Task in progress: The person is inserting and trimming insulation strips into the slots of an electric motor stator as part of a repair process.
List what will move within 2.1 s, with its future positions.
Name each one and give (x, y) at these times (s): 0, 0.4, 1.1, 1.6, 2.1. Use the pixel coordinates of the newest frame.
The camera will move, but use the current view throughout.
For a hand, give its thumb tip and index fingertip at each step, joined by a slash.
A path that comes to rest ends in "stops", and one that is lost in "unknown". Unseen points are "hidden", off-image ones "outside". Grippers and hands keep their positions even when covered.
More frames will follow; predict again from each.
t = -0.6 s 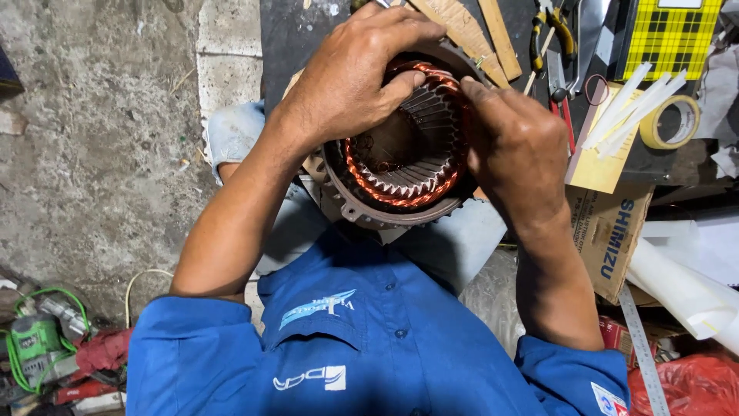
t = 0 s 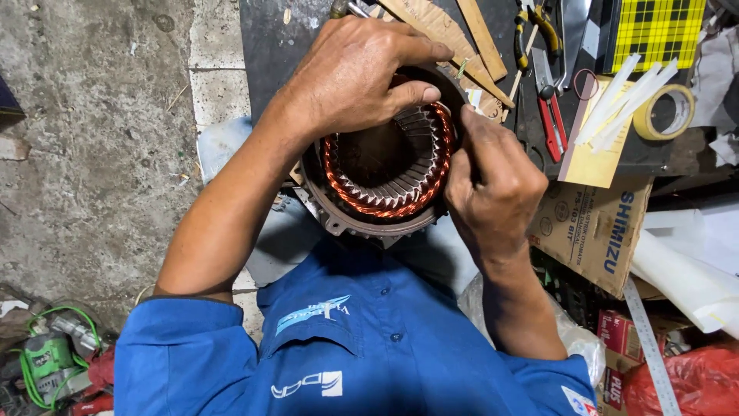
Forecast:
motor stator with copper windings: (383, 153) (386, 148) (397, 139) (399, 134) (394, 144)
left hand: (435, 93)/(449, 52) (448, 90)/(448, 46) (453, 86)/(454, 49) (456, 79)/(457, 46) (437, 85)/(447, 46)
right hand: (468, 140)/(466, 106) (443, 126)/(453, 102) (451, 131)/(459, 96) (451, 131)/(465, 96) (454, 138)/(470, 101)

